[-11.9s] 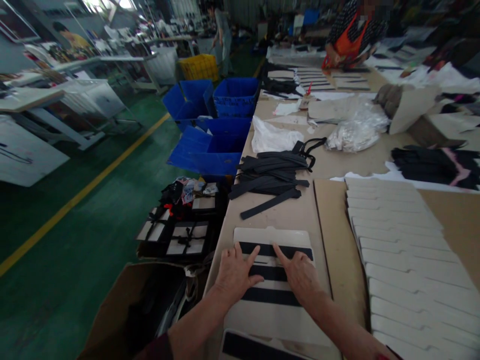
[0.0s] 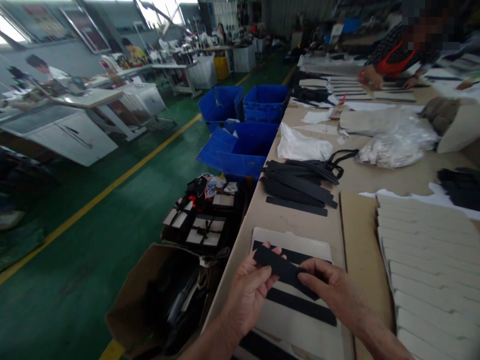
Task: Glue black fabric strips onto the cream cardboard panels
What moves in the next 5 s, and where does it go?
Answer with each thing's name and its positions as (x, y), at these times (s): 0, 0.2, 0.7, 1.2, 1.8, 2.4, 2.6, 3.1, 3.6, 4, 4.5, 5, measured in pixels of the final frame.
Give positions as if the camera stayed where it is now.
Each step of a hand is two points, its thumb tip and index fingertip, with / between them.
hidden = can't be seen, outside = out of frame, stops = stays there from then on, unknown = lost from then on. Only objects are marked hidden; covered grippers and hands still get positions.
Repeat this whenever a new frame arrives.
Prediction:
black fabric strip: (289, 272) (291, 271) (294, 269) (304, 252) (285, 240) (285, 242) (285, 243) (293, 242) stops
left hand: (272, 265)/(269, 246) (276, 264)/(274, 248) (278, 261)/(281, 255) (257, 245)/(263, 238) (256, 248)/(261, 239) (256, 249)/(261, 239) (256, 250)/(261, 239) (255, 250)/(263, 239) (255, 247)/(262, 239) (255, 247)/(263, 238) (255, 245)/(262, 237) (267, 247)/(267, 231)
right hand: (300, 275)/(299, 280) (301, 272)/(301, 276) (297, 273)/(296, 279) (289, 239)/(292, 248) (269, 232)/(271, 239) (271, 233)/(273, 240) (271, 234)/(273, 240) (302, 243)/(299, 240) (316, 242)/(317, 242) (316, 239)/(319, 242) (316, 240)/(317, 242) (311, 256)/(305, 240)

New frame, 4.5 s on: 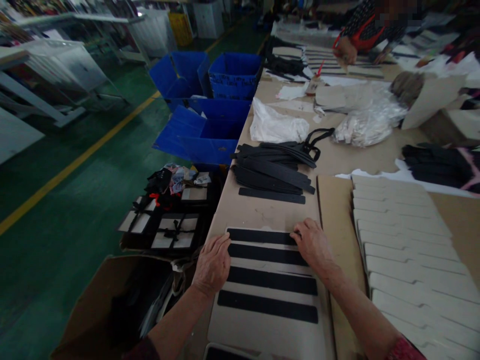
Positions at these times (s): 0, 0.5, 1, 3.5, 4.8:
black-backed cardboard panel: (229, 353) (229, 353) (229, 353) hidden (279, 324)
left hand: (226, 251)/(234, 240) (240, 252)/(239, 232) (239, 252)/(238, 235) unknown
right hand: (293, 233)/(295, 235) (289, 253)/(282, 236) (304, 255)/(293, 238) unknown

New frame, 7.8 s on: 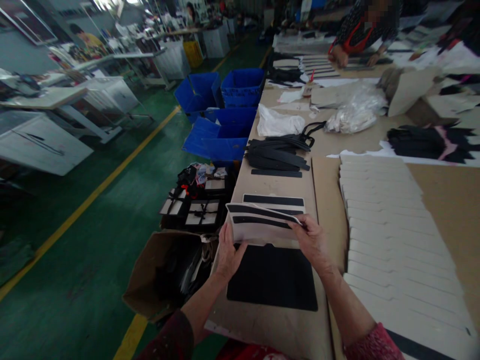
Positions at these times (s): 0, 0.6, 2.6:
cream cardboard panel: (266, 224) (272, 279) hidden
black-backed cardboard panel: (271, 277) (271, 277) (221, 223)
right hand: (290, 222)/(290, 222) (304, 263)/(306, 260) (290, 237)/(291, 227)

